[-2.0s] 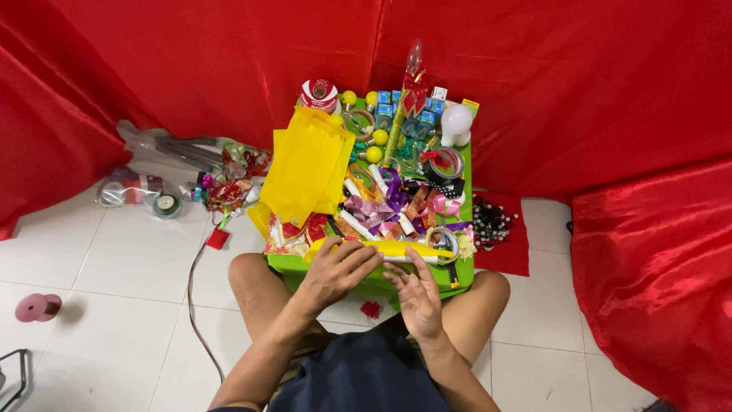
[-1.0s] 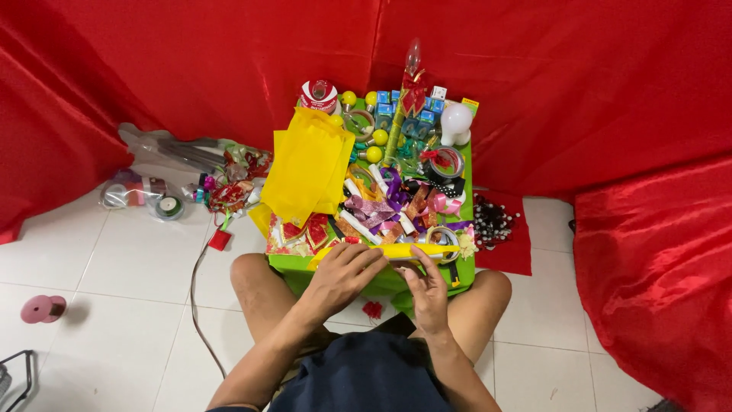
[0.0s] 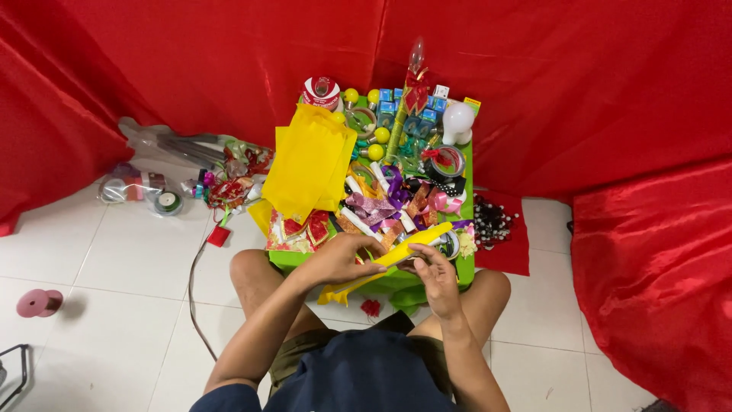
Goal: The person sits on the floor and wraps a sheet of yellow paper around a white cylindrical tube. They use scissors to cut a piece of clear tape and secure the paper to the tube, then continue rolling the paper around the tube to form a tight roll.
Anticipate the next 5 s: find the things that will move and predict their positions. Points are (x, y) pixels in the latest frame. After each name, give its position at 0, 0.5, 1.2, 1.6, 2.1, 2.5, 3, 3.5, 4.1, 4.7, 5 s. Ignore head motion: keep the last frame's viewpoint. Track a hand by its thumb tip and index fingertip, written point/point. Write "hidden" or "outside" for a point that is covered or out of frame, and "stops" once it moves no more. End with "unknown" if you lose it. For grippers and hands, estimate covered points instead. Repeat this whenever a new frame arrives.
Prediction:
yellow paper sheet: (389, 260) (380, 266) (371, 294) (367, 296) (367, 297) (366, 298) (382, 264) (378, 283) (374, 305) (378, 281) (386, 264)
white cylindrical tube: (384, 266) (385, 265) (378, 269) (378, 269) (377, 269) (378, 270) (382, 274) (385, 277) (382, 275) (368, 259) (365, 256)
left hand: (383, 269)/(386, 254) (378, 272)/(381, 256) (377, 278)/(377, 264) (379, 277)/(376, 264) (376, 277)/(375, 263) (378, 277)/(377, 263) (380, 282)/(380, 261) (383, 286)/(384, 266) (381, 281)/(384, 270) (365, 269)/(367, 252) (361, 266)/(363, 249)
right hand: (417, 261)/(410, 246) (409, 261)/(405, 241) (396, 267)/(397, 262) (387, 265)/(389, 263) (385, 265)/(383, 259) (385, 277)/(390, 259) (385, 266)/(383, 259) (384, 267)/(383, 269) (390, 275)/(389, 276) (426, 253)/(420, 248) (414, 258)/(408, 247)

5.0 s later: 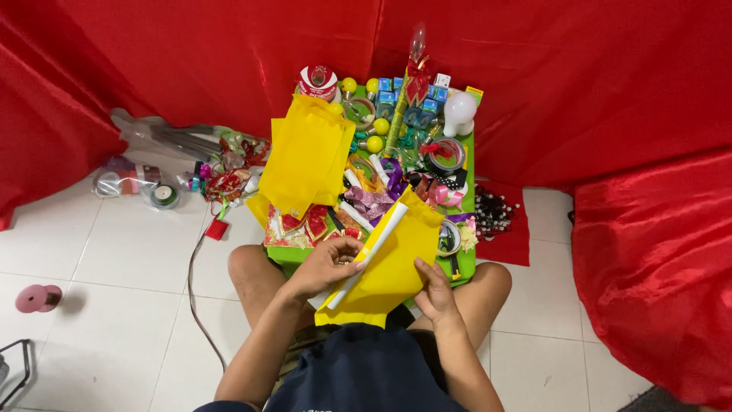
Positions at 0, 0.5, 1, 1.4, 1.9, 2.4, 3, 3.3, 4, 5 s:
left hand: (364, 266)/(366, 248) (359, 251)/(360, 233) (364, 254)/(361, 232) (371, 262)/(368, 237) (372, 261)/(362, 237) (370, 260)/(382, 249) (367, 261)/(365, 220) (370, 263)/(365, 222) (376, 265)/(384, 257) (371, 267)/(387, 260)
right hand: (417, 257)/(411, 245) (424, 258)/(427, 242) (406, 266)/(410, 256) (404, 269)/(407, 255) (405, 267)/(406, 258) (404, 261)/(407, 254) (406, 264)/(407, 256) (406, 268)/(407, 258) (409, 265)/(411, 253) (406, 262)/(408, 249)

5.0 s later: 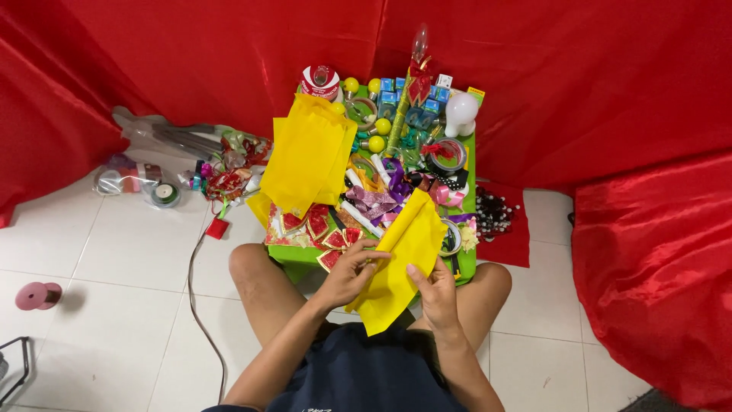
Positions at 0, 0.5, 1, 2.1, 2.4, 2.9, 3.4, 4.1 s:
left hand: (372, 265)/(388, 259) (386, 272)/(376, 266) (384, 274)/(375, 266) (381, 277)/(385, 274) (389, 278)/(376, 271) (393, 278)/(384, 275) (387, 279)/(387, 275) (390, 280)/(386, 251)

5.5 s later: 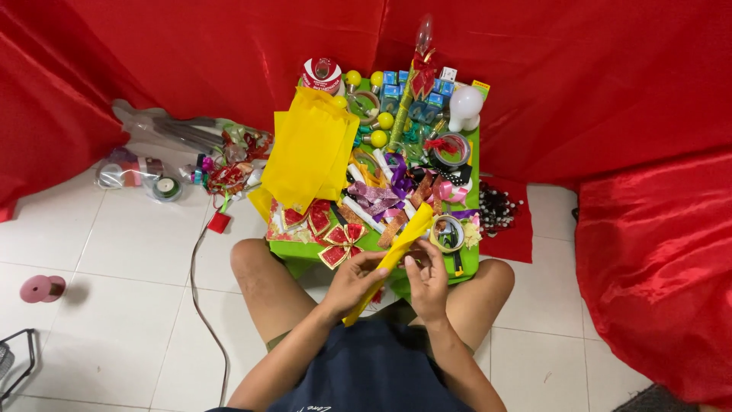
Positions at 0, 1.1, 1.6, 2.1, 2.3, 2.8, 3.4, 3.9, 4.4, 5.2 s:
yellow paper sheet: (389, 262) (393, 282) (389, 268) (422, 257) (423, 257) (422, 263) (401, 276) (355, 232) (333, 223) (333, 226)
left hand: (389, 271)/(388, 251) (389, 286)/(394, 273) (389, 275)/(390, 258) (389, 282)/(391, 266) (389, 282)/(392, 268) (390, 286)/(391, 271) (400, 283)/(398, 271) (355, 241)/(347, 233) (336, 231)/(327, 227) (338, 239)/(324, 227)
right hand: (409, 259)/(417, 238) (430, 251)/(458, 220) (420, 252)/(427, 232) (441, 237)/(439, 230) (441, 238)/(439, 231) (442, 243)/(438, 238) (415, 254)/(411, 249) (423, 249)/(423, 239) (421, 253)/(422, 242) (434, 257)/(438, 243)

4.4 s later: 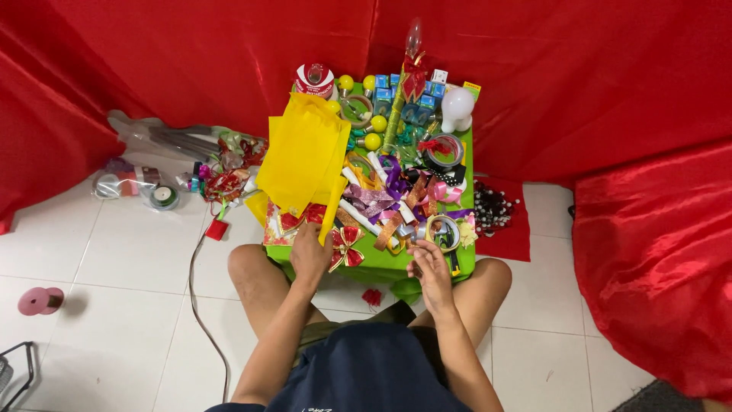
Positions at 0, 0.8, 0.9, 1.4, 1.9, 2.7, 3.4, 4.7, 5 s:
yellowish tape roll: (441, 233) (442, 232) (442, 232) (420, 232) (381, 254) (377, 264) (380, 257) (392, 256) (395, 255)
left hand: (331, 233)/(322, 230) (334, 242)/(319, 230) (332, 242)/(319, 230) (353, 247)/(351, 236) (366, 260)/(368, 244) (367, 267)/(372, 249) (366, 266)/(366, 252) (373, 271)/(381, 263) (375, 272)/(380, 265)
right hand: (416, 252)/(417, 242) (430, 257)/(434, 242) (433, 254)/(434, 242) (419, 259)/(416, 253) (407, 276)/(424, 276) (393, 277)/(396, 255) (384, 277)/(390, 264) (381, 274)/(392, 271) (382, 272)/(391, 269)

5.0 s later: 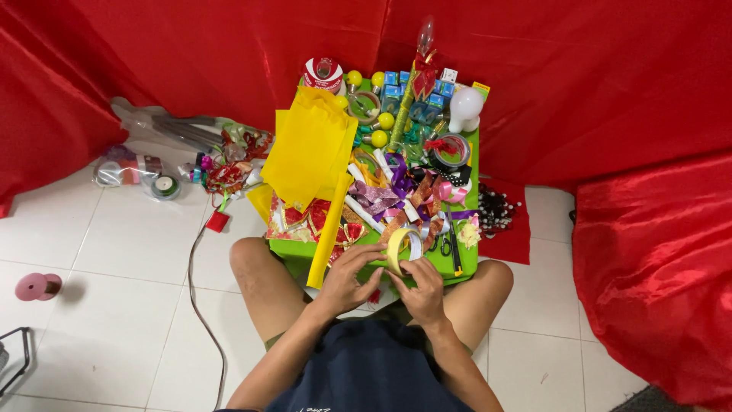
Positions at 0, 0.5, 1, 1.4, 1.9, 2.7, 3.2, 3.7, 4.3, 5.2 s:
yellowish tape roll: (404, 252) (402, 251) (399, 264) (404, 253) (403, 251) (401, 251) (399, 252) (404, 252) (400, 258) (403, 267)
left hand: (382, 269)/(388, 261) (393, 275)/(382, 249) (378, 272)/(387, 262) (381, 266)/(382, 248) (381, 261)/(382, 256) (372, 254)/(373, 252) (375, 257)/(375, 255) (383, 259)/(382, 253) (380, 261)/(379, 260) (372, 268)/(378, 255)
right hand: (388, 269)/(398, 266) (386, 270)/(396, 273) (410, 278)/(418, 271) (392, 271)/(398, 264) (383, 269)/(389, 265) (381, 268)/(386, 265) (379, 270)/(384, 265) (387, 267)/(394, 261) (389, 273)/(392, 265) (407, 267)/(403, 265)

